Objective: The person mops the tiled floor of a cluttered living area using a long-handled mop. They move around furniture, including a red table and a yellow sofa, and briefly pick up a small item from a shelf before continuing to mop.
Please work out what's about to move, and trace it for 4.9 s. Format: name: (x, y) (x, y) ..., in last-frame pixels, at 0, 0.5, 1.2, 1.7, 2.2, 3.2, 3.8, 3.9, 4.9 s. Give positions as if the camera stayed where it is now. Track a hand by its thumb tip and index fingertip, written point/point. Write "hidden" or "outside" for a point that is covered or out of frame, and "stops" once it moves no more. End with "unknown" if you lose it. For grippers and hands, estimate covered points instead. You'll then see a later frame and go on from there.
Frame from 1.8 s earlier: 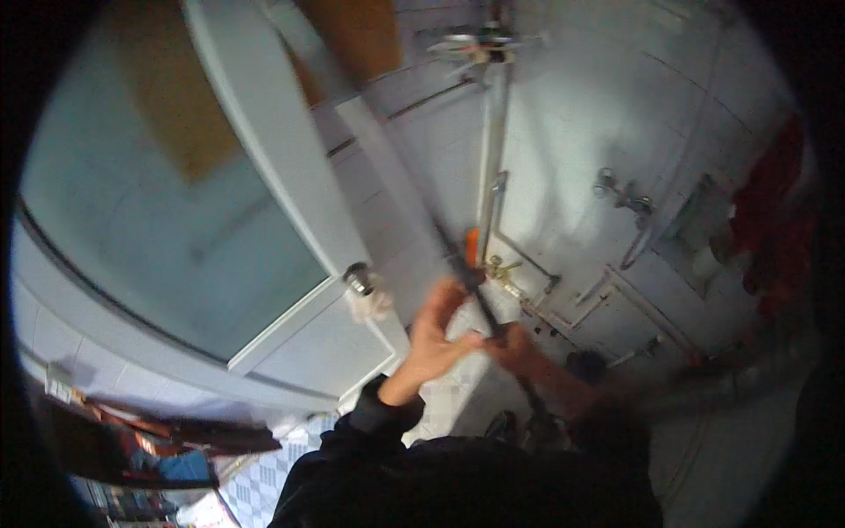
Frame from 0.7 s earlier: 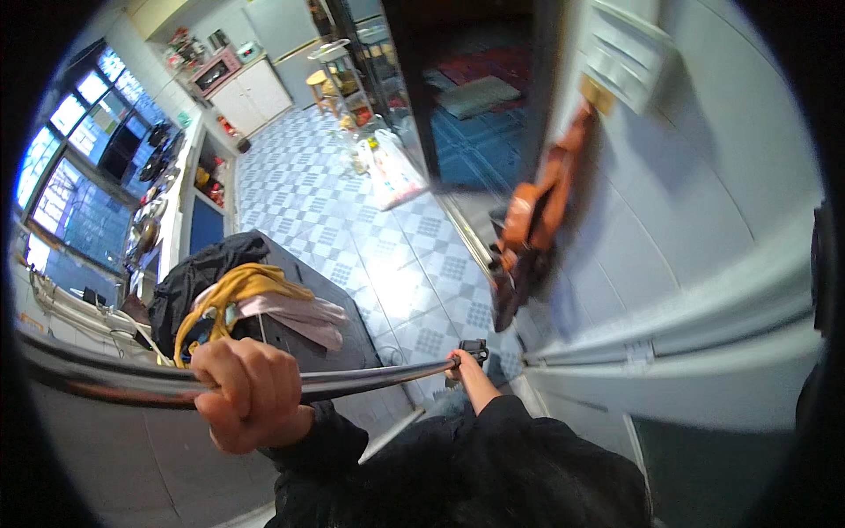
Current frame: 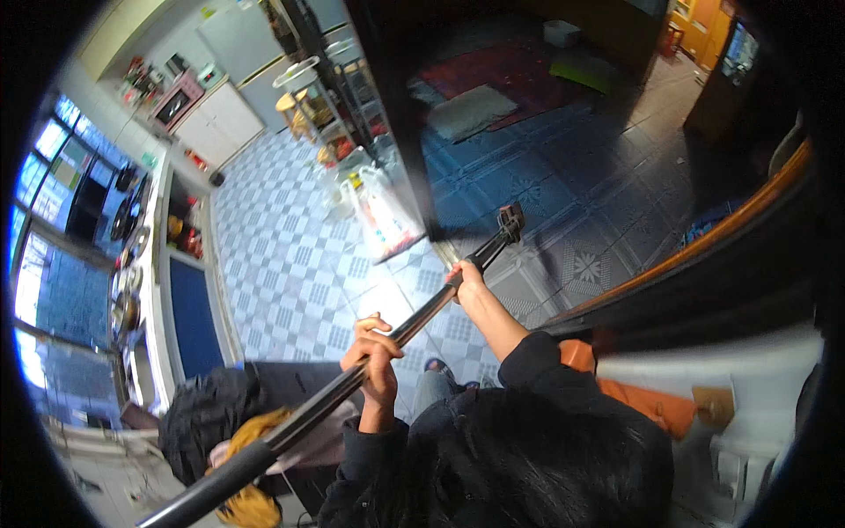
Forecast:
long-handled flat mop: (438, 301) (501, 199) (599, 116) (639, 75) (653, 47) (677, 36) (691, 41) (691, 41) (693, 32)
left hand: (380, 346)/(385, 356) (439, 125)/(434, 140) (600, 57)/(600, 57) (644, 42)/(641, 40) (639, 13)/(643, 15) (680, 23)/(679, 22) (691, 29)/(690, 28) stops
right hand: (451, 260)/(452, 265) (531, 219)/(533, 223) (609, 164)/(605, 162) (635, 107)/(635, 110) (652, 71)/(650, 73) (673, 48)/(672, 49) (687, 51)/(687, 52) (688, 50)/(687, 51) (690, 39)/(690, 39)

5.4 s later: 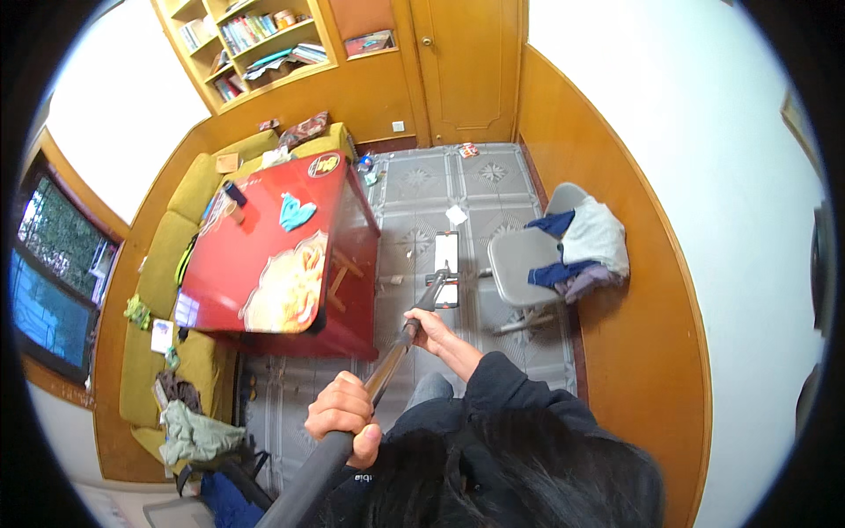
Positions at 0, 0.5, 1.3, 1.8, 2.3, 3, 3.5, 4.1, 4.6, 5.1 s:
long-handled flat mop: (408, 333) (438, 130) (454, 98) (398, 85) (359, 125) (375, 145) (347, 121) (341, 95) (338, 90) (331, 98)
small flat striped packet: hidden hidden (381, 169) (381, 169) (381, 169) (389, 175) (386, 153) (353, 99) (317, 84) (266, 76)
red and white snack wrapper: (469, 150) (469, 150) (469, 150) (414, 164) (413, 193) (413, 193) (413, 193) hidden hidden hidden
left hand: (384, 424)/(370, 423) (417, 106)/(410, 109) (447, 74)/(448, 75) (386, 53)/(386, 57) (333, 113)/(333, 116) (312, 139)/(314, 140) (314, 122)/(316, 124) (329, 101)/(331, 102) (326, 95)/(328, 95) (321, 101)/(323, 102)
right hand: (409, 311)/(410, 319) (444, 150)/(446, 155) (454, 119)/(454, 122) (400, 112)/(401, 115) (384, 129)/(389, 131) (390, 176)/(385, 174) (385, 152)/(392, 151) (353, 96)/(353, 98) (320, 81)/(320, 82) (271, 72)/(271, 71)

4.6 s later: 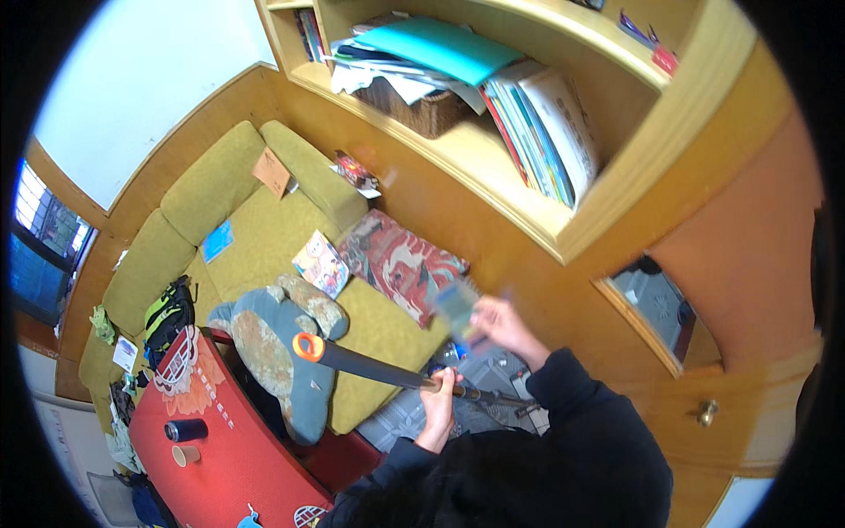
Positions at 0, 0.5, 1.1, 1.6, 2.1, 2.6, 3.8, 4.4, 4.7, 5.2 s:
long-handled flat mop: (475, 395) (460, 357) (461, 353) (467, 374) (483, 467) outside (497, 502) outside (491, 497) outside
small flat striped packet: (456, 306) (362, 105) (384, 73) hidden hidden hidden hidden hidden hidden hidden
empty Pepsi bottle: (457, 350) (457, 350) (457, 350) (457, 350) (457, 350) (457, 350) (493, 495) (495, 527) (449, 500) (449, 500)
left hand: (444, 371)/(449, 375) (436, 332)/(441, 335) (435, 330)/(438, 334) (453, 357)/(455, 365) (460, 482)/(458, 496) outside outside outside outside unknown
right hand: (468, 314)/(467, 311) (383, 100)/(388, 96) (398, 86)/(399, 79) (400, 144)/(393, 133) (482, 453)/(489, 448) outside/(468, 525) (486, 457)/(483, 455) (482, 489)/(479, 486) (480, 460)/(479, 457) outside

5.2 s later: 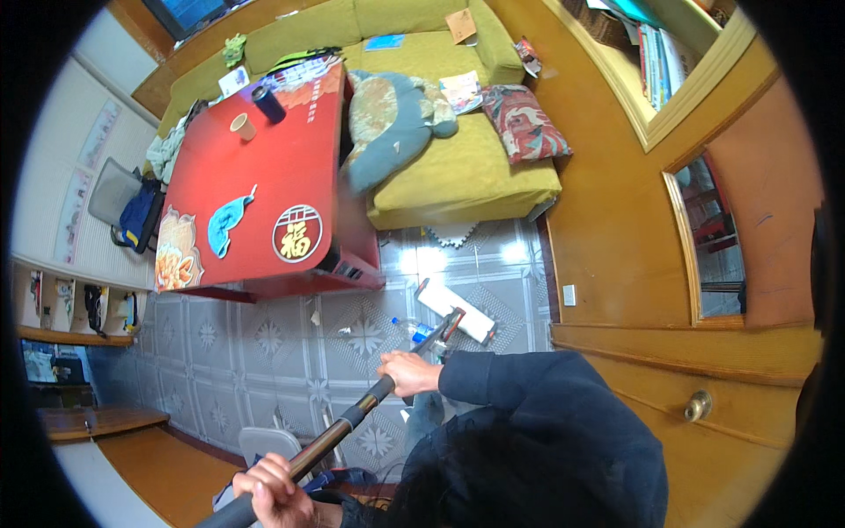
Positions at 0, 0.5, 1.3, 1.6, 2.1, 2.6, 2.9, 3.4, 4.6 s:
long-handled flat mop: (376, 392) (391, 351) (356, 372) (347, 428) (355, 414) (334, 455) (362, 404) (389, 359) (367, 395)
left hand: (260, 476)/(269, 490) (340, 433)/(338, 439) (309, 453)/(314, 457) (272, 513)/(282, 516) (298, 499)/(307, 503) outside (306, 481)/(313, 473) (367, 414)/(371, 411) (333, 446)/(336, 450)
right hand: (397, 379)/(387, 373) (412, 333)/(407, 325) (381, 350)/(378, 346) (383, 402)/(373, 398) (383, 393)/(374, 388) (369, 436)/(358, 427) (395, 384)/(386, 377) (399, 328)/(403, 327) (326, 345)/(334, 328)

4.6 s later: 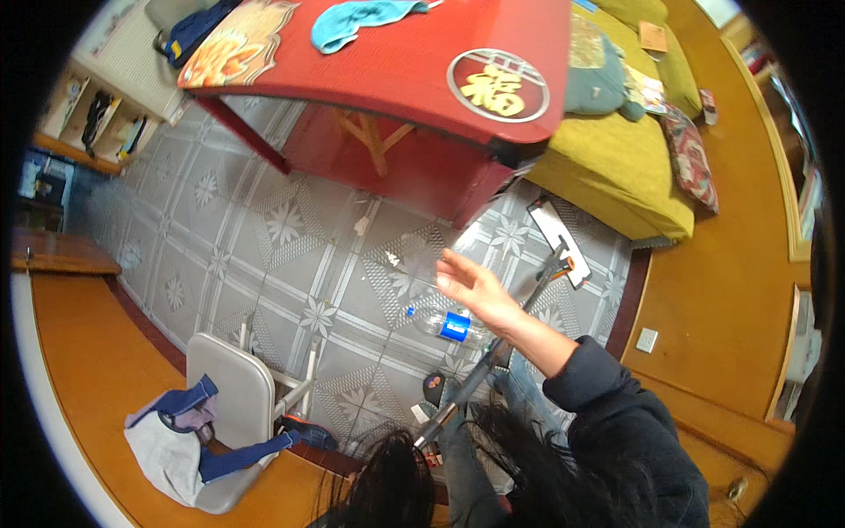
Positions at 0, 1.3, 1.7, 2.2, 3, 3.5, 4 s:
long-handled flat mop: (469, 385) (458, 427) (480, 353) (388, 479) (647, 399) (488, 451) (130, 437)
left hand: (376, 454)/(377, 460) outside (401, 519)/(403, 524) outside outside unknown
right hand: (445, 281)/(456, 257) (466, 367)/(461, 377) (482, 286)/(473, 300) (401, 391)/(390, 397) (604, 328)/(594, 328) (474, 356)/(462, 357) (171, 356)/(175, 354)

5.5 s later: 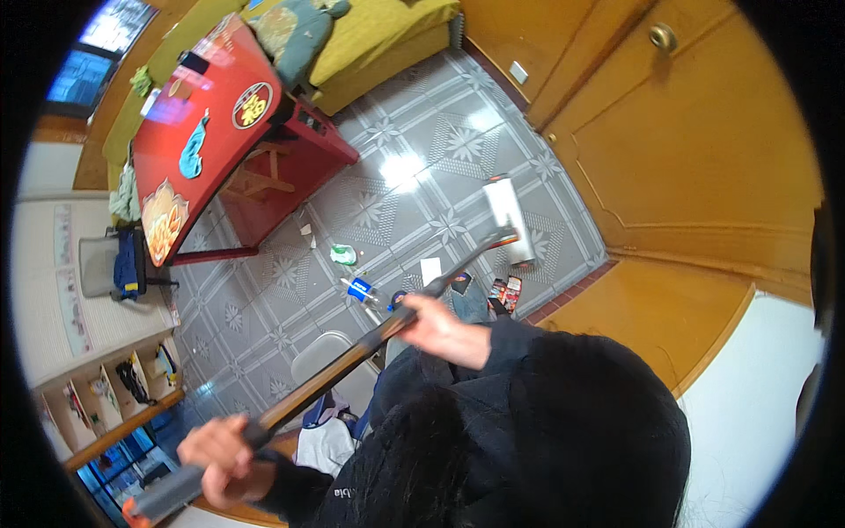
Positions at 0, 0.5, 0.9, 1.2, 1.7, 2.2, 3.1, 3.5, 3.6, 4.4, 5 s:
long-handled flat mop: (389, 327) (426, 305) (246, 351) (208, 366) (215, 305) (191, 301) (156, 393) (189, 349) (195, 348) (202, 364) (178, 269)
empty Pepsi bottle: (359, 289) (359, 289) (359, 289) (240, 323) (293, 333) stops
crumpled green and white wrapper: (343, 253) (343, 253) (343, 253) (214, 296) (212, 354) stops
white paper square: (430, 271) (430, 271) (363, 283) (311, 293) (240, 314) stops
small yellow scrap: hidden hidden hidden (224, 309) (244, 324) (244, 324) (244, 324) (244, 324) (244, 324) (244, 324) hidden
left hand: (215, 467)/(224, 471) (315, 351)/(310, 355) (145, 416)/(149, 420) (136, 437)/(145, 444) (143, 396)/(151, 403) (120, 360)/(127, 368) (117, 468)/(126, 475) (173, 441)/(181, 443) (180, 438)/(188, 439) (190, 445)/(193, 444) (138, 342)/(140, 343)
right hand: (402, 297)/(399, 300) (459, 280)/(452, 282) (283, 320)/(281, 327) (236, 344)/(236, 352) (261, 282)/(263, 291) (241, 279)/(241, 285) (184, 380)/(186, 385) (213, 325)/(217, 326) (219, 321)/(223, 321) (228, 340)/(233, 341) (220, 224)/(224, 228)

